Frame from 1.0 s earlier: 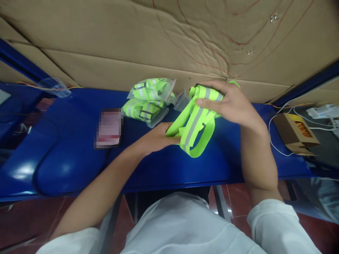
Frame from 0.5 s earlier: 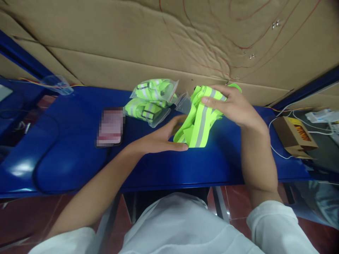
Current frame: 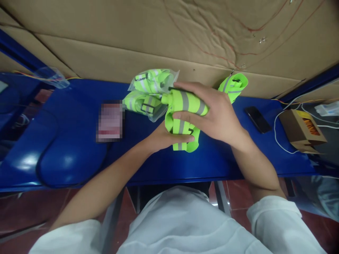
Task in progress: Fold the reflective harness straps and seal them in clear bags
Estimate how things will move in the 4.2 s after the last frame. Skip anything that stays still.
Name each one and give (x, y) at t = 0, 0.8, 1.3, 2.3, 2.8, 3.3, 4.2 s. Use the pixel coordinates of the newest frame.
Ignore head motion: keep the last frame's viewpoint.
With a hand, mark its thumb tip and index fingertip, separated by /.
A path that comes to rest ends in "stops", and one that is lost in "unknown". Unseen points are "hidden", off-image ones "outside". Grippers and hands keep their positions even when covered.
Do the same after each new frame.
neon reflective harness: (184, 116) (186, 119) (187, 117) (179, 125) (205, 105) (231, 103) (209, 119)
clear zip bag: (183, 95) (183, 95) (183, 95) (183, 95) (183, 95) (189, 96) (175, 101)
left hand: (198, 138)/(195, 121) (196, 143)/(199, 136) (195, 137)/(186, 110) (186, 117)/(173, 110) (184, 117)/(181, 105) (186, 102)/(186, 91) (155, 103)/(157, 101)
right hand: (170, 118)/(167, 90) (181, 92)/(179, 103) (180, 99)/(175, 109) (172, 134)/(179, 111) (200, 115)/(210, 95) (227, 107)/(236, 94) (209, 123)/(209, 109)

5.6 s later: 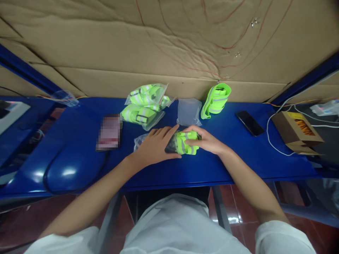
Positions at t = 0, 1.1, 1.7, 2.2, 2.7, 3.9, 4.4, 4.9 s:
neon reflective harness: (186, 143) (179, 143) (178, 142) (173, 143) (175, 139) (148, 145) (156, 149) (162, 162)
clear zip bag: (151, 142) (147, 143) (145, 144) (144, 144) (142, 143) (148, 145) (156, 149) (160, 162)
left hand: (181, 156)/(178, 126) (181, 153)/(178, 132) (182, 154)/(177, 131) (181, 154)/(176, 131) (179, 149)/(174, 129) (182, 147)/(183, 140) (180, 144)/(178, 128) (167, 143)/(165, 140)
right hand: (185, 142)/(183, 134) (180, 149)/(175, 138) (179, 141)/(179, 137) (179, 147)/(169, 141) (181, 138)/(179, 136) unknown

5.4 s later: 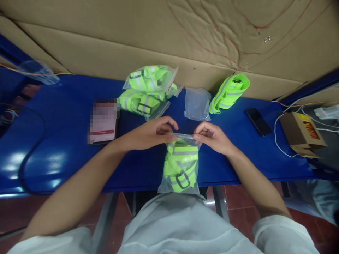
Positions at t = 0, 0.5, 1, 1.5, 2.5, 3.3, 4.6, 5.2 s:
neon reflective harness: (181, 164) (183, 158) (183, 155) (183, 158) (183, 164) (181, 164) (180, 165) (181, 168)
clear zip bag: (181, 164) (183, 158) (183, 154) (183, 158) (182, 164) (181, 163) (180, 164) (181, 167)
left hand: (179, 139)/(177, 134) (180, 133)/(178, 133) (176, 126)/(178, 125) (174, 135)/(175, 132) (173, 140)/(168, 134) (181, 135)/(180, 137) (181, 138)/(181, 138) (183, 139)/(182, 141)
right hand: (194, 137)/(198, 136) (197, 136)/(201, 137) (199, 132)/(203, 134) (199, 132)/(203, 135) (197, 140)/(202, 142) (193, 139)/(197, 139) (192, 141)/(196, 140) (190, 140)/(193, 141)

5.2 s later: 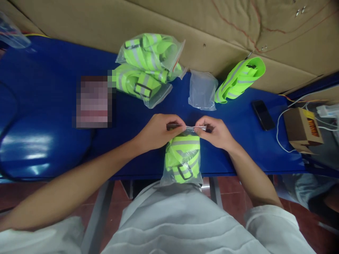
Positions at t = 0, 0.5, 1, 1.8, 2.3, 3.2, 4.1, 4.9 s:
neon reflective harness: (183, 159) (182, 160) (184, 157) (185, 155) (187, 154) (189, 156) (187, 157) (184, 136)
clear zip bag: (183, 157) (182, 159) (183, 156) (184, 154) (186, 153) (188, 155) (185, 156) (184, 133)
left hand: (186, 128)/(185, 130) (186, 130)/(185, 131) (188, 129)/(186, 127) (188, 127)/(185, 129) (187, 126)/(186, 126) (187, 126)/(188, 127) (186, 126)/(187, 130) (183, 120)/(176, 95)
right hand: (194, 130)/(196, 131) (192, 132)/(193, 132) (192, 131)/(194, 132) (191, 130)/(193, 130) (192, 129)/(193, 129) (191, 131)/(191, 130) (190, 130)/(190, 129) (207, 115)/(205, 118)

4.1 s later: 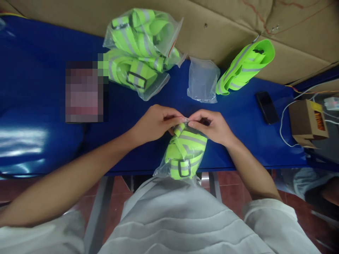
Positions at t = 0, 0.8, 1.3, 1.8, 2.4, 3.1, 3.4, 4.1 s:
neon reflective harness: (185, 152) (183, 131) (193, 104) (165, 10) (152, 12) stops
clear zip bag: (184, 152) (183, 128) (198, 99) (171, 18) (154, 16) stops
clear zip bag: (203, 80) (203, 80) (203, 80) (203, 80) (203, 80) (195, 102) (195, 102) (199, 103)
left hand: (185, 120)/(186, 124) (182, 113)/(174, 86) (181, 119)/(194, 85) (162, 38)/outside (177, 112)/(191, 105) (182, 117)/(188, 113) (181, 117)/(188, 113) (184, 120)/(191, 116)
right hand: (189, 124)/(189, 123) (208, 108)/(206, 111) (233, 98)/(212, 109) (208, 104)/(196, 112) (197, 112)/(195, 101) (206, 109)/(202, 111) (208, 108)/(203, 111) (233, 80)/(264, 65)

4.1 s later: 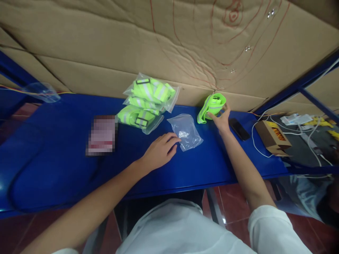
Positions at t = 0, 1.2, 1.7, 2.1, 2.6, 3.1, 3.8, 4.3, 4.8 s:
neon reflective harness: (212, 107) (181, 129) (181, 131) (188, 130) (178, 131) (186, 134) (181, 141) (180, 139) (175, 152)
left hand: (176, 145)/(181, 141) (185, 150)/(185, 134) (186, 146)/(180, 122) (174, 132)/(163, 111) (176, 135)/(168, 122) (181, 140)/(173, 125) (179, 137)/(180, 133) (173, 133)/(181, 136) (177, 133)/(174, 148)
right hand: (208, 114)/(225, 103) (191, 137)/(187, 129) (190, 137)/(189, 128) (204, 120)/(195, 132) (200, 137)/(191, 117) (195, 130)/(194, 137) (182, 140)/(188, 120) (217, 121)/(216, 120) (180, 161)/(175, 138)

